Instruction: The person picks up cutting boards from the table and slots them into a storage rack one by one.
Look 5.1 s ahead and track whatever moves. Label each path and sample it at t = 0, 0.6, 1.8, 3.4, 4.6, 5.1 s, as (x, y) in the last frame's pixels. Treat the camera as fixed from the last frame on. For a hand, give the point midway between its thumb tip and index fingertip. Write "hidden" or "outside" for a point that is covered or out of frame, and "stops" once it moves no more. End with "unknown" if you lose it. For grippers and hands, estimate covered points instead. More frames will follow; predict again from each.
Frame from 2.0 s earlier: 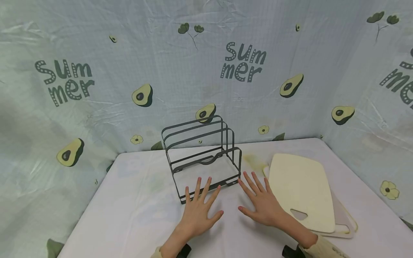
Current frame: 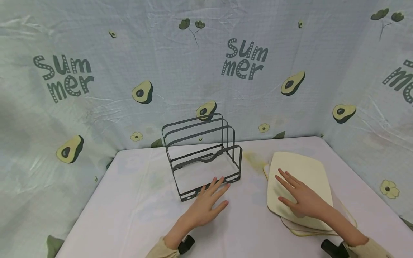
cream cutting board with triangular handle hole: (301, 187) (301, 187) (301, 187) (293, 190) (289, 189) (286, 184)
left hand: (226, 193) (238, 188) (244, 194) (250, 195) (242, 188) (237, 180)
right hand: (274, 187) (297, 174) (313, 157) unknown

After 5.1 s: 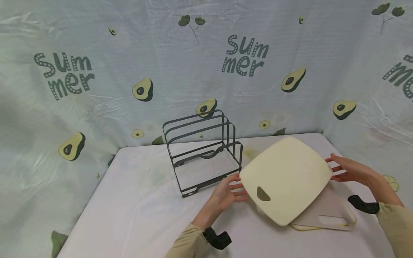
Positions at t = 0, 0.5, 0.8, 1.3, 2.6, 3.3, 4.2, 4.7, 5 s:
cream cutting board with triangular handle hole: (286, 180) (278, 174) (274, 171) (262, 157) (207, 118) (197, 92) (188, 91) (190, 105) (190, 111)
left hand: (237, 176) (228, 167) (224, 166) (211, 157) (148, 117) (137, 85) (135, 86) (145, 99) (145, 103)
right hand: (323, 159) (319, 157) (317, 155) (310, 148) (259, 117) (248, 94) (235, 99) (232, 110) (233, 116)

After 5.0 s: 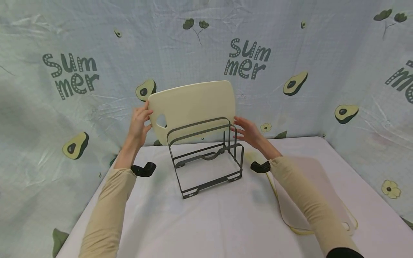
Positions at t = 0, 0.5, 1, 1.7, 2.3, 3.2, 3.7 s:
cream cutting board with triangular handle hole: (192, 113) (193, 120) (194, 129) (196, 136) stops
left hand: (148, 104) (150, 113) (154, 122) (157, 131) (155, 134) (152, 147) (164, 167)
right hand: (234, 118) (233, 124) (232, 132) (231, 139) (233, 143) (252, 149) (272, 158)

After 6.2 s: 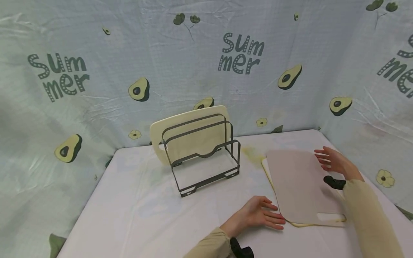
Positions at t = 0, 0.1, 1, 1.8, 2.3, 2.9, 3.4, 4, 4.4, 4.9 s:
pale pink cutting board with slot handle: (301, 185) (301, 185) (288, 186) (282, 188) (278, 182) (276, 174) (269, 164) (254, 152) (244, 148) (232, 140)
left hand: (272, 205) (272, 205) (240, 190) (235, 187) (229, 182) (228, 175) (220, 168) (204, 154) (193, 151) (176, 137)

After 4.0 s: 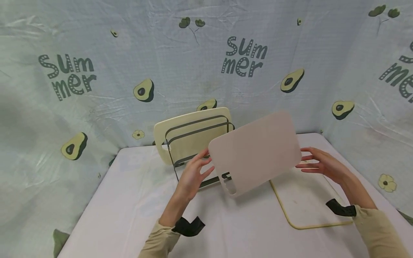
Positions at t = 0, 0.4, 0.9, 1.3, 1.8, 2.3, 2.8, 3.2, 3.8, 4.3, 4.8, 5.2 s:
pale pink cutting board with slot handle: (256, 153) (246, 149) (234, 140) (223, 125) (206, 110) (194, 95) (190, 95) (190, 104) (193, 115) (195, 122) (197, 131) (198, 137)
left hand: (206, 154) (195, 151) (179, 137) (164, 122) (146, 104) (135, 90) (133, 91) (136, 97) (142, 108) (146, 115) (151, 126) (154, 135)
right hand: (300, 151) (291, 151) (279, 145) (270, 134) (257, 119) (245, 106) (239, 107) (238, 113) (238, 123) (238, 130) (237, 139) (236, 145)

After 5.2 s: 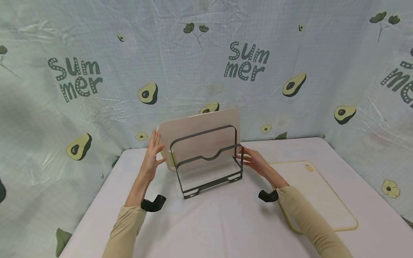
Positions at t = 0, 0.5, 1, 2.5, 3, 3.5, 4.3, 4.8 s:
left hand: (156, 137) (157, 142) (157, 144) (204, 164) (250, 188) (275, 214) (282, 218) (283, 217)
right hand: (238, 148) (238, 150) (238, 151) (291, 158) (304, 153) (309, 152) (308, 154) (306, 156)

